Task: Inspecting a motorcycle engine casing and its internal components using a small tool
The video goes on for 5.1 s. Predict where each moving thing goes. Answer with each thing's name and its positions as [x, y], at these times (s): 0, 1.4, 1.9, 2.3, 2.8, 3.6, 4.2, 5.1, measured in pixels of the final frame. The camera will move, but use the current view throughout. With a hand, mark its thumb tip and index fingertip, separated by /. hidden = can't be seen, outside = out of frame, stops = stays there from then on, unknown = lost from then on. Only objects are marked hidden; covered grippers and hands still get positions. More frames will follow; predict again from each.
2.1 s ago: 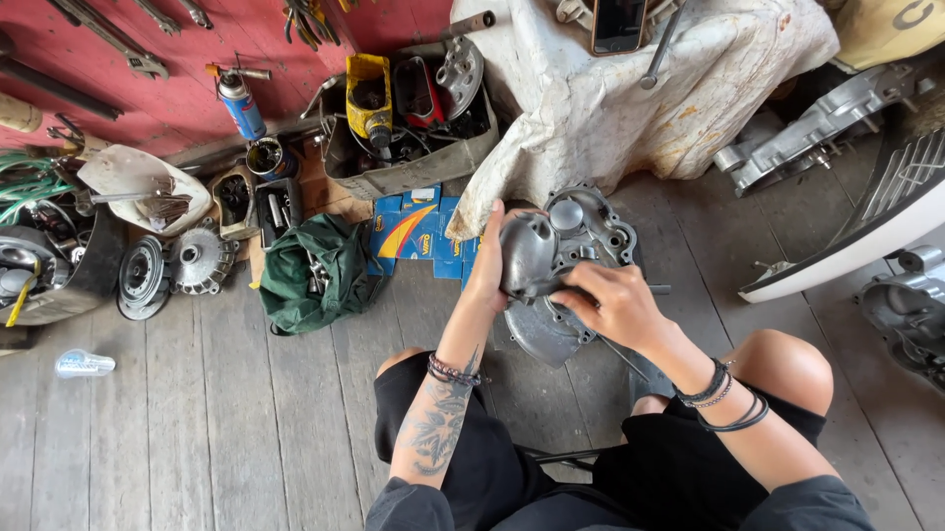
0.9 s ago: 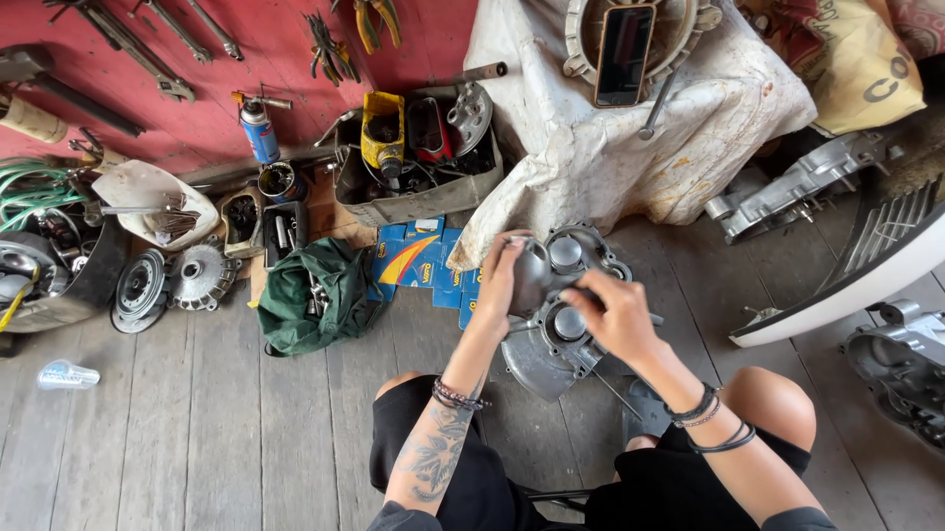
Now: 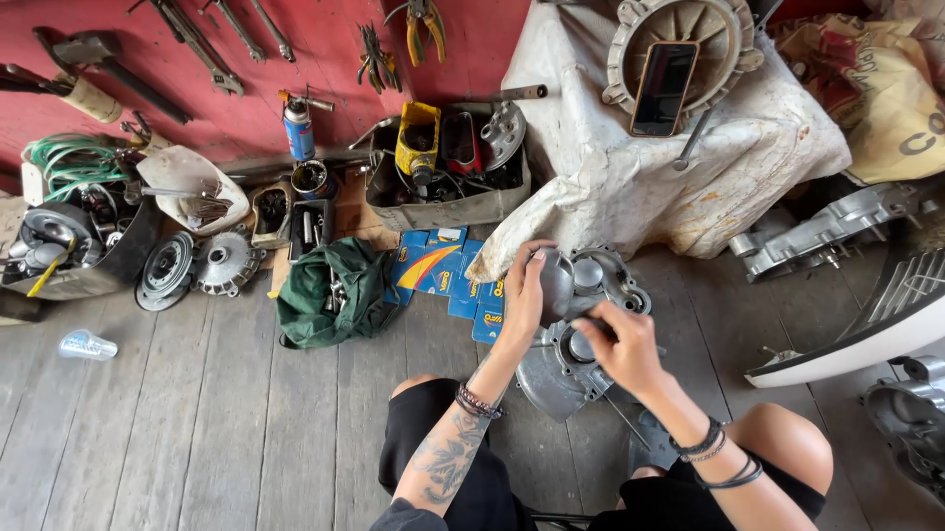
slim gray hand file with abrasive tip: [605, 327] [621, 298] [607, 333] [613, 321] [618, 320] [616, 320] [612, 330] [608, 329]
left hand: [539, 254]/[557, 243] [568, 266]/[581, 261] [555, 255]/[569, 262] [562, 257]/[573, 263] [569, 263]/[581, 263] [551, 257]/[571, 254] [554, 257]/[579, 254] [545, 255]/[571, 253]
right hand: [571, 321]/[586, 328] [602, 295]/[613, 311] [572, 329]/[589, 336] [579, 314]/[594, 320] [585, 314]/[601, 323] [588, 312]/[602, 324] [582, 321]/[597, 331] [579, 322]/[594, 332]

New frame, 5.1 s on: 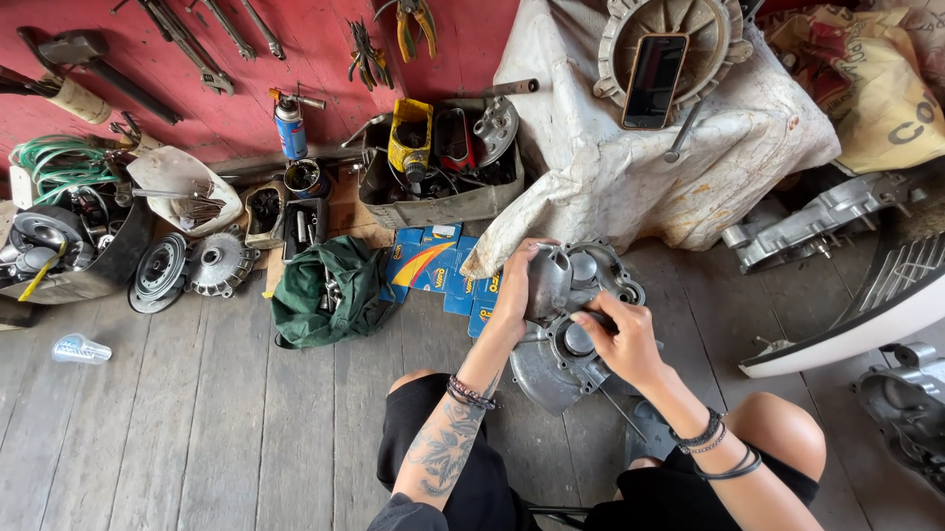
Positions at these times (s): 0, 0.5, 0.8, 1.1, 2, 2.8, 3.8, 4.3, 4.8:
slim gray hand file with abrasive tip: [602, 319] [612, 315] [611, 328] [607, 309] [601, 311] [597, 316] [593, 327] [630, 288] [624, 293]
left hand: [539, 246]/[565, 244] [543, 246]/[564, 243] [541, 247]/[556, 250] [547, 246]/[562, 245] [541, 253]/[542, 241] [544, 246]/[547, 246] [545, 246]/[547, 249] [567, 253]/[564, 253] [578, 257]/[574, 255]
right hand: [574, 312]/[589, 322] [579, 307]/[592, 314] [571, 321]/[586, 326] [583, 299]/[592, 307] [577, 301]/[585, 306] [567, 312]/[572, 320] [567, 321]/[577, 323] [590, 306]/[597, 294] [586, 324]/[592, 306]

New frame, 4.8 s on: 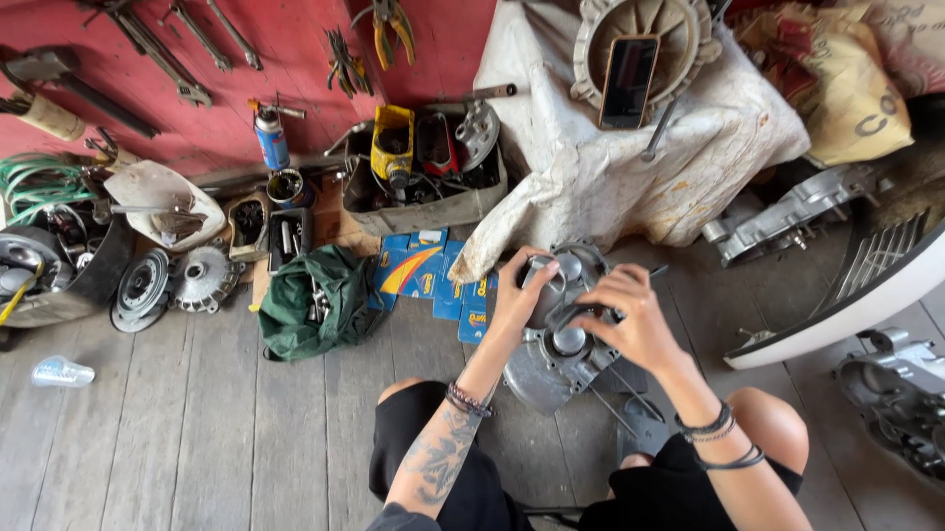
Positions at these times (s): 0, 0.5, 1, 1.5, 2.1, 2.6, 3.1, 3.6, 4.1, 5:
small domed silver metal engine cover: [548, 291] [542, 287] [541, 273] [543, 252] [544, 256] [534, 271] [530, 319] [548, 309] [540, 312] [535, 312]
slim gray hand file with abrasive tip: [605, 295] [612, 272] [613, 245] [597, 230] [607, 228] [594, 262] [610, 275] [625, 299] [632, 278] [620, 290]
left hand: [559, 262]/[556, 259] [535, 257]/[543, 260] [530, 241]/[533, 238] [549, 233]/[541, 230] [549, 227]/[542, 225] [535, 236]/[535, 243] [548, 274]/[549, 274] [553, 274]/[561, 281] [559, 267]/[559, 268] [552, 269]/[551, 270]
right hand: [570, 327]/[576, 309] [560, 299]/[574, 290] [567, 259]/[588, 259] [566, 242]/[578, 244] [582, 240]/[598, 246] [564, 290]/[580, 282] [566, 301]/[585, 288] [574, 341]/[596, 319] [583, 306]/[607, 296] [570, 326]/[593, 312]

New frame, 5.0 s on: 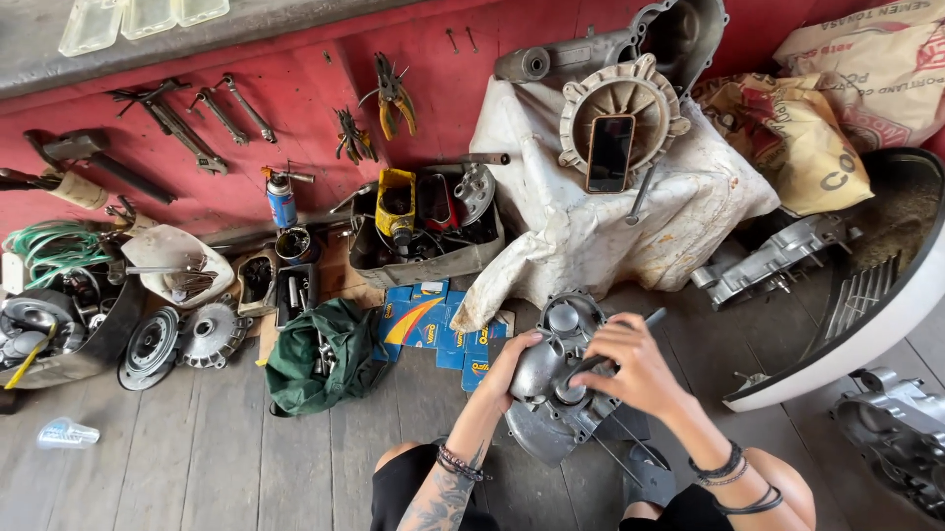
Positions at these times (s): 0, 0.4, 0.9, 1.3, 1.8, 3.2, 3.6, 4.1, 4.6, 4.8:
small domed silver metal engine cover: [536, 369] [534, 370] [528, 345] [524, 330] [525, 353] [524, 355] [520, 347] [534, 348] [529, 377] [523, 385]
slim gray hand file with abrasive tip: [613, 348] [614, 342] [594, 333] [591, 315] [598, 327] [602, 335] [598, 326] [621, 348] [712, 435] outside
left hand: [550, 329]/[549, 327] [550, 326]/[548, 326] [530, 312]/[538, 324] [526, 296]/[532, 306] [536, 315]/[534, 314] [532, 318]/[534, 315] [529, 310]/[531, 313] [542, 311]/[543, 309] [542, 339]/[548, 338] [520, 348]/[546, 360]
right hand: [569, 384]/[589, 369] [571, 370]/[593, 358] [558, 364]/[570, 352] [554, 345]/[572, 332] [559, 339]/[585, 340] [562, 352]/[587, 354] [559, 334]/[585, 339] [580, 347]/[599, 358] [674, 443]/[700, 435] [729, 517]/[751, 495]

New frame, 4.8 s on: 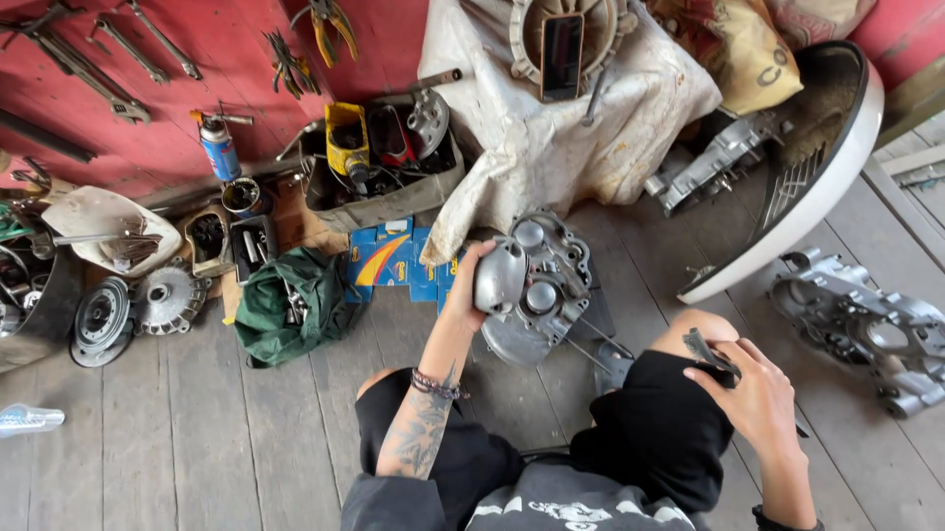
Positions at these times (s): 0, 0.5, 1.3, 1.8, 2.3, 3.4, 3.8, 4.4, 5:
small domed silver metal engine cover: [499, 279] [517, 277] [493, 234] [486, 237] [488, 239] [473, 236] [480, 238] [501, 253] [519, 282]
slim gray hand file with abrasive tip: [731, 378] [718, 308] [566, 260] [555, 263] [558, 260] [532, 284] [534, 288] [563, 273] [611, 240]
left hand: [493, 242]/[518, 254] [524, 234]/[530, 248] [460, 207]/[485, 203] [455, 219]/[477, 206] [453, 213]/[482, 214] [492, 236]/[470, 211] [486, 231]/[481, 215] [498, 230]/[502, 231] [540, 253]/[514, 250]
right hand: [688, 371]/[706, 352] [686, 307]/[696, 295] [536, 263]/[540, 258] [529, 260]/[536, 263] [536, 257]/[542, 262] [517, 276]/[523, 285] [512, 283]/[522, 294] [535, 275]/[542, 269] [558, 277]/[567, 266]

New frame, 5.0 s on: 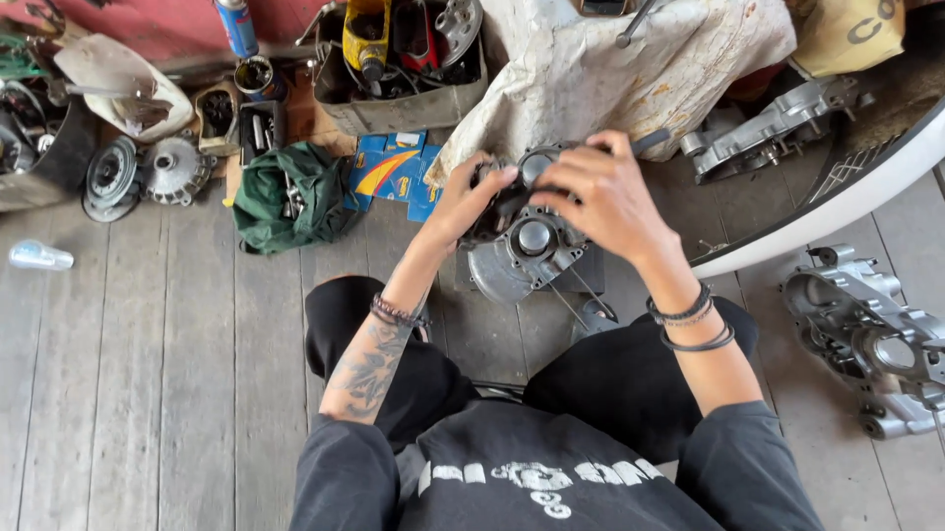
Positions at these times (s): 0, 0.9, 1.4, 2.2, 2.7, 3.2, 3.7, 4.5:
small domed silver metal engine cover: [492, 199] [476, 148] [487, 148] [495, 171] [499, 174] [490, 174] [489, 143] [494, 143]
slim gray hand file with abrasive tip: [598, 168] [540, 178] [546, 184] [531, 185] [529, 183] [554, 170] [598, 152] [568, 174]
left hand: [515, 166]/[498, 165] [470, 113]/[468, 135] [489, 123]/[491, 131] [465, 119]/[487, 124] [471, 127]/[507, 145] [469, 129]/[498, 146] [496, 125]/[477, 146] [510, 137]/[490, 110]
right hand: [532, 199]/[544, 188] [525, 186]/[531, 181] [530, 182]/[540, 183] [507, 184]/[520, 190] [509, 176]/[518, 188] [537, 159]/[536, 164] [583, 142]/[580, 143] [547, 159]/[555, 182]

